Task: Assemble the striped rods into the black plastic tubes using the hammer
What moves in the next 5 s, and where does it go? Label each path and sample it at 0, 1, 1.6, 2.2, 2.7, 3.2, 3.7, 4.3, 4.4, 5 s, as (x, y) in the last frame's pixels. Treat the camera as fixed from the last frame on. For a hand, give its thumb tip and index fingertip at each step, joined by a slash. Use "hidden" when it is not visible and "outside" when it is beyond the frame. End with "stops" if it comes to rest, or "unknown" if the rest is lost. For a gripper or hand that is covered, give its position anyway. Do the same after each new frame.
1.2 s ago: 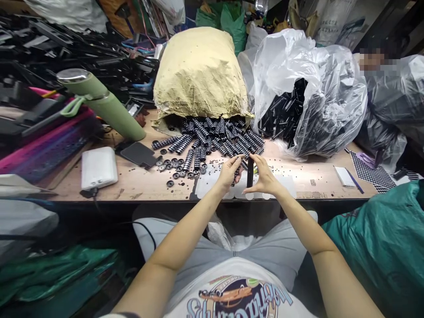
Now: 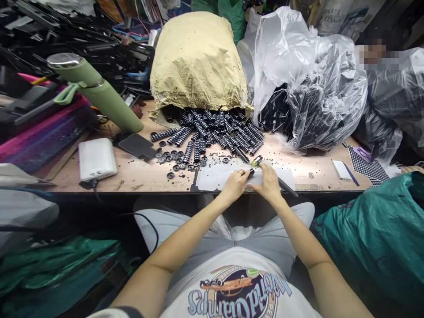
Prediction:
small hammer with yellow-green head: (276, 178) (261, 182) (285, 181) (285, 181) (285, 181) (285, 181) (285, 181) (282, 179) (282, 179) (253, 183)
black plastic tube: (250, 175) (232, 177) hidden hidden hidden hidden hidden hidden hidden hidden
striped rod: hidden hidden hidden hidden (241, 164) (241, 176) (243, 179) (247, 174) (247, 173) (248, 196)
black plastic tube: hidden hidden (260, 167) (257, 182) (255, 179) (251, 179) (247, 179) (250, 173) (249, 172) (249, 195)
left hand: (244, 180)/(251, 172) (248, 180)/(252, 174) (254, 167)/(258, 167) (257, 153)/(256, 153) (233, 151)/(238, 153) (243, 161)/(248, 160) (249, 162)/(251, 166) (244, 177)/(251, 172) (244, 177)/(250, 172) (255, 186)/(255, 172)
right hand: (255, 180)/(260, 167) (260, 183)/(261, 187) (264, 167)/(256, 161) (249, 191)/(258, 170) (247, 193)/(260, 164) (243, 200)/(253, 161) (242, 194)/(248, 161) (276, 179)/(281, 177) (282, 181)/(283, 184) (257, 186)/(256, 192)

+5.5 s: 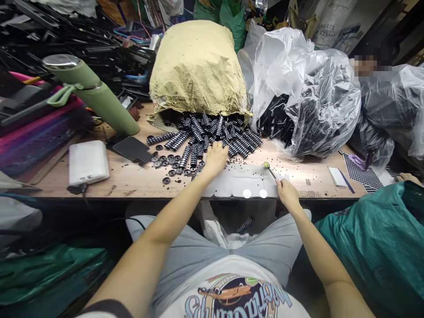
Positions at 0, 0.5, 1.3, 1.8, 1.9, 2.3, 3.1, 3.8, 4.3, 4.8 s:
small hammer with yellow-green head: (277, 180) (276, 187) (276, 187) (276, 187) (276, 187) (276, 187) (270, 193) (276, 183) (277, 186) (277, 186)
striped rod: hidden (228, 153) (235, 174) (238, 181) (238, 181) (238, 183) (242, 178) (247, 202) hidden hidden
black plastic tube: hidden hidden (247, 174) (242, 181) (242, 181) (241, 183) (246, 178) (247, 202) hidden hidden
left hand: (226, 156)/(230, 155) (231, 155)/(231, 153) (239, 159)/(243, 159) (244, 161)/(244, 169) (245, 161)/(245, 169) unknown
right hand: (276, 180)/(277, 184) (263, 133)/(262, 130) (239, 191)/(247, 154) (234, 199)/(243, 160) (234, 199)/(243, 160) (234, 198)/(243, 165) (274, 195)/(272, 200) (277, 186)/(279, 191) (273, 140)/(270, 138) (259, 154)/(261, 149)

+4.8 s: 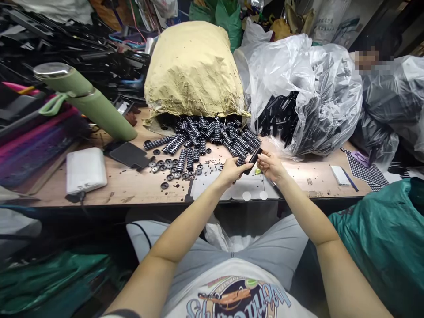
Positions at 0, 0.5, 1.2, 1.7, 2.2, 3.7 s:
striped rod: (240, 163) (240, 173) (240, 186) (241, 187) (239, 188) (252, 188)
black plastic tube: (253, 160) (251, 173) (244, 185) (245, 186) (242, 188) (254, 188)
left hand: (251, 163)/(246, 163) (247, 174)/(248, 171) (243, 168)/(247, 171) (245, 170)/(248, 174) (244, 170)/(247, 175) (254, 188)/(255, 184)
right hand: (258, 155)/(261, 150) (254, 171)/(253, 166) (239, 205)/(244, 165) (238, 209)/(244, 165) (237, 205)/(240, 169) (270, 182)/(271, 188)

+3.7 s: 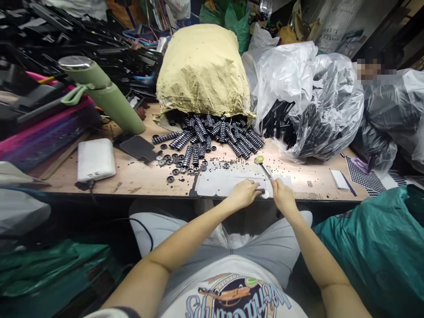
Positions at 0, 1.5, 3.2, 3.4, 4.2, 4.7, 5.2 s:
striped rod: hidden hidden hidden hidden (245, 167) (229, 167) (226, 173)
black plastic tube: hidden hidden hidden hidden (254, 163) (244, 194) (248, 179)
left hand: (256, 186)/(257, 182) (231, 173)/(238, 163) (233, 173)/(238, 162) (236, 172)/(238, 163) (250, 174)/(248, 174) (233, 169)/(231, 164) (227, 162)/(227, 162)

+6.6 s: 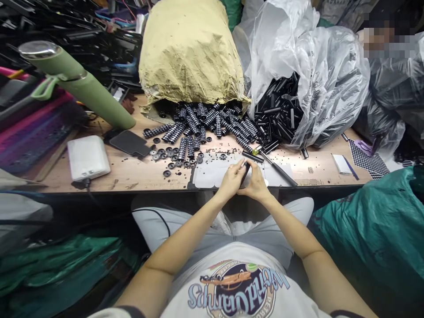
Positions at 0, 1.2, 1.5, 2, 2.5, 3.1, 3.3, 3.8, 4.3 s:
small hammer with yellow-green head: (276, 167) (247, 189) (279, 173) (288, 175) stops
striped rod: (244, 173) (250, 179) (251, 181) hidden hidden hidden hidden hidden hidden
black plastic tube: (246, 173) (252, 179) (254, 181) hidden hidden hidden hidden hidden hidden
striped rod: hidden hidden hidden (245, 145) (246, 148) (240, 162) (242, 168) (244, 174) (248, 173)
black plastic tube: (252, 157) (252, 157) (252, 157) (257, 156) (261, 170) (258, 170) (252, 171) (247, 173) (251, 172)
left hand: (247, 169)/(246, 161) (253, 186)/(253, 170) (250, 179)/(253, 177) (254, 161)/(253, 165) (244, 141)/(237, 139) (245, 146)/(249, 146) (244, 154)/(249, 155) (248, 159)/(253, 163) (243, 177)/(252, 168)
right hand: (236, 187)/(245, 159) (251, 192)/(251, 196) (282, 177)/(282, 181) (258, 177)/(272, 153) (253, 183)/(264, 156) (248, 188)/(260, 154) (243, 190)/(253, 153) (241, 188)/(248, 156) (279, 177)/(287, 175)

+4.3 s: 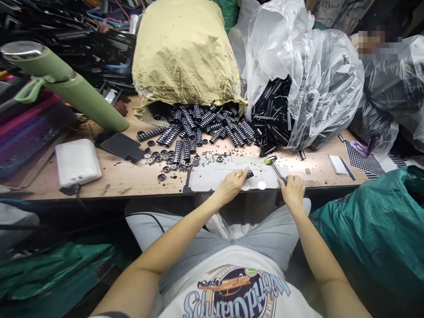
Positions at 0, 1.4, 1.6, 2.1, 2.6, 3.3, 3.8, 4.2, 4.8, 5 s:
small hammer with yellow-green head: (283, 179) (249, 189) (274, 179) (281, 177) (281, 177) (281, 177) (281, 177) (281, 177) (282, 178) (276, 189)
striped rod: (246, 176) (230, 176) (244, 199) hidden hidden hidden hidden hidden hidden hidden
black plastic tube: (248, 175) (230, 176) (244, 199) hidden hidden hidden hidden hidden hidden hidden
striped rod: hidden hidden hidden hidden (232, 163) (235, 171) (235, 176) (237, 177) (246, 176) (246, 175)
black plastic tube: hidden hidden hidden hidden (246, 160) (244, 172) (239, 176) (240, 177) (249, 175) (249, 174)
left hand: (240, 179)/(249, 170) (249, 181)/(250, 174) (245, 164)/(243, 159) (222, 136)/(222, 134) (248, 158)/(241, 159) (237, 158)/(241, 156) (241, 155)/(242, 163) (242, 157)/(245, 166) (243, 178)/(249, 173) (241, 178)/(250, 174)
right hand: (277, 179)/(284, 177) (254, 188)/(256, 192) (277, 181)/(280, 185) (266, 137)/(267, 139) (251, 161)/(250, 145) (241, 186)/(243, 155) (236, 192)/(239, 157) (236, 191)/(241, 158) (282, 177)/(284, 180) (277, 186)/(274, 192)

